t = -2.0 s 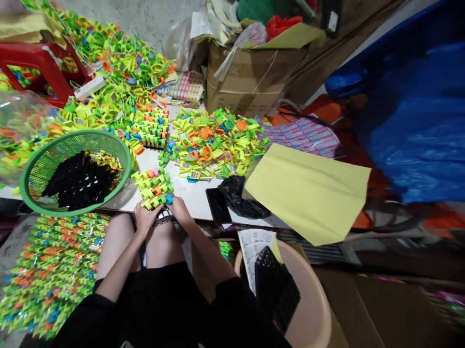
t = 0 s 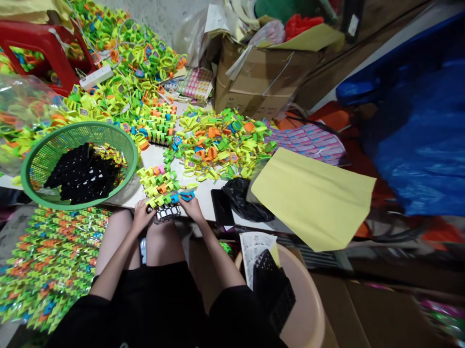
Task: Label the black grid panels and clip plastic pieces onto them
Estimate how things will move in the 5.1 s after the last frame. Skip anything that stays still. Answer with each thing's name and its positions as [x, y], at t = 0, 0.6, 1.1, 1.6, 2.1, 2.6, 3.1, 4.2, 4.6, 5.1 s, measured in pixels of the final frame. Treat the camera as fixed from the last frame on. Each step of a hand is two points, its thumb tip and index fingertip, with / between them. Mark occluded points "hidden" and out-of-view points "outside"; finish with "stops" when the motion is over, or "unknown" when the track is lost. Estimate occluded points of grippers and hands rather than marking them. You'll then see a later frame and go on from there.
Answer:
blue toy watch: [187, 196] [182, 194] [180, 193] [180, 194] [178, 195] [179, 195] [183, 186] [187, 182] [187, 180] [184, 179]
yellow toy watch: hidden hidden hidden hidden hidden hidden [208, 189] [175, 205] [170, 201] [168, 200]
left hand: [155, 208]/[154, 202] [154, 207]/[153, 202] [153, 207]/[153, 202] [154, 206]/[153, 202] [154, 208]/[154, 202] [153, 208]/[154, 202] [156, 201]/[157, 202] [162, 200]/[163, 197] [161, 200]/[162, 197] [160, 206]/[158, 197]
right hand: [178, 198]/[178, 200] [177, 198]/[173, 197] [175, 198]/[173, 197] [174, 197]/[173, 196] [174, 200]/[169, 198] [183, 191]/[181, 187] [204, 195]/[207, 196] [164, 207]/[164, 205] [161, 205]/[161, 204] [185, 192]/[181, 189]

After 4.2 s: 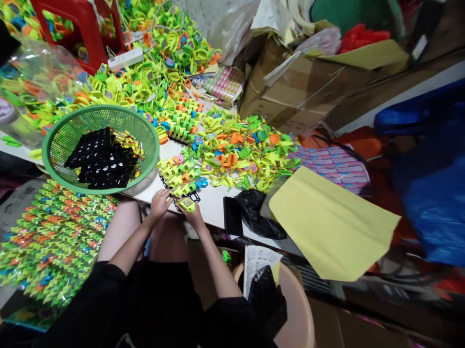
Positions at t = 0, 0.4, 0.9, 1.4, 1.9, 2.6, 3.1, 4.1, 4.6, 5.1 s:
black grid panel with colorful toy watches: [179, 182] [179, 180] [179, 180] [179, 179] [176, 179] [175, 182] [175, 182] [173, 185] [179, 182] [179, 194]
blue toy watch: [203, 183] [203, 181] [202, 179] [200, 178] [198, 177] [195, 184] [195, 184] [191, 184] [193, 191] [195, 197]
yellow toy watch: [187, 204] [181, 199] [181, 197] [180, 196] [179, 194] [173, 200] [171, 201] [172, 203] [170, 205] [169, 207]
yellow toy watch: hidden hidden hidden [209, 180] [206, 190] [187, 203] [181, 199] [177, 201] hidden hidden
yellow toy watch: hidden hidden hidden hidden hidden hidden hidden [206, 171] [197, 192] [184, 219]
left hand: [174, 196]/[175, 194] [172, 195]/[174, 194] [172, 202]/[171, 193] [175, 200]/[176, 199] [175, 201]/[175, 198] [169, 205]/[170, 202] [168, 206]/[170, 202] [167, 205]/[172, 202] [177, 211]/[177, 210] [172, 218]/[171, 215]
right hand: [176, 204]/[176, 202] [173, 202]/[173, 200] [199, 192]/[196, 188] [207, 189]/[206, 181] [203, 194]/[204, 192] [179, 205]/[177, 201] [179, 204]/[175, 199] [206, 180]/[206, 174] unknown

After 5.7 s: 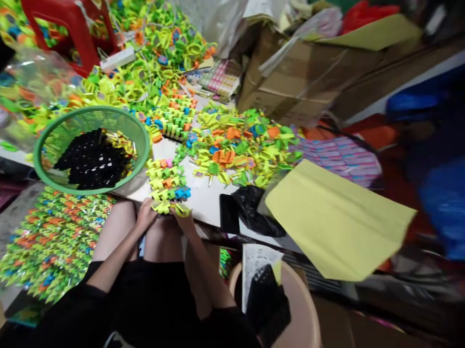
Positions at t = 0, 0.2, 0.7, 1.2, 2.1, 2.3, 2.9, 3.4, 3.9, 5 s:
yellow toy watch: [180, 209] [182, 209] [178, 205] [173, 203] stops
green toy watch: hidden hidden hidden hidden [212, 169] [207, 178] [190, 209] [186, 207] [186, 207] [182, 205]
right hand: [170, 207]/[167, 205] [171, 207]/[168, 203] [172, 208]/[169, 204] [172, 205]/[167, 204] [206, 180]/[208, 179] unknown

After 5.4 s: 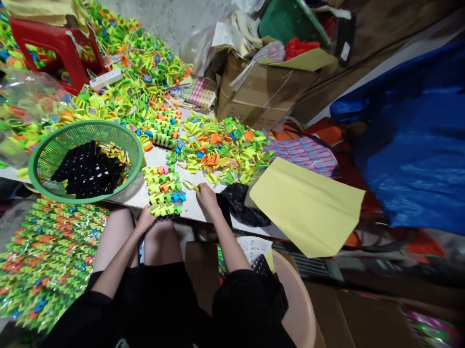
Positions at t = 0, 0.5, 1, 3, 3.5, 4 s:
black grid panel with colorful toy watches: [164, 190] [163, 190] [165, 190] hidden hidden [158, 198]
blue toy watch: [181, 196] [180, 196] [180, 196] hidden hidden [171, 205]
yellow toy watch: [190, 186] [192, 206] [184, 207] hidden hidden hidden
right hand: [198, 190]/[197, 189] [180, 204]/[181, 205] [182, 207]/[179, 208] [185, 118]/[190, 117] [181, 129]/[185, 128] [177, 151]/[179, 146]

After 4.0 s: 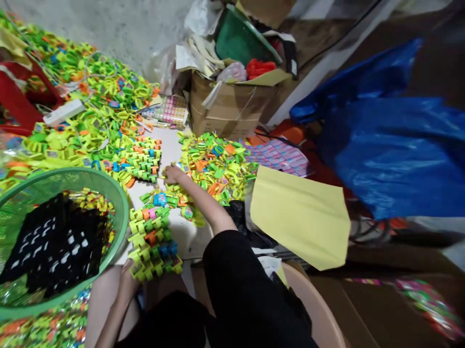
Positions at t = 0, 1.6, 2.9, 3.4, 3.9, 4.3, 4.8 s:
black grid panel with colorful toy watches: [154, 245] [156, 251] [160, 226] stops
blue toy watch: [171, 249] [174, 258] [176, 228] stops
green toy watch: hidden hidden [162, 268] [157, 263] [156, 262] [155, 261] [153, 260]
left hand: [144, 262]/[145, 263] [144, 283]/[148, 278] [149, 267]/[147, 260] [145, 268]/[149, 261] [148, 266]/[151, 262] stops
right hand: [164, 181]/[165, 174] [164, 186]/[163, 182] [155, 270]/[151, 266] [153, 268]/[152, 270] [177, 259]/[176, 251] [200, 241]/[200, 236] [201, 254]/[198, 256]

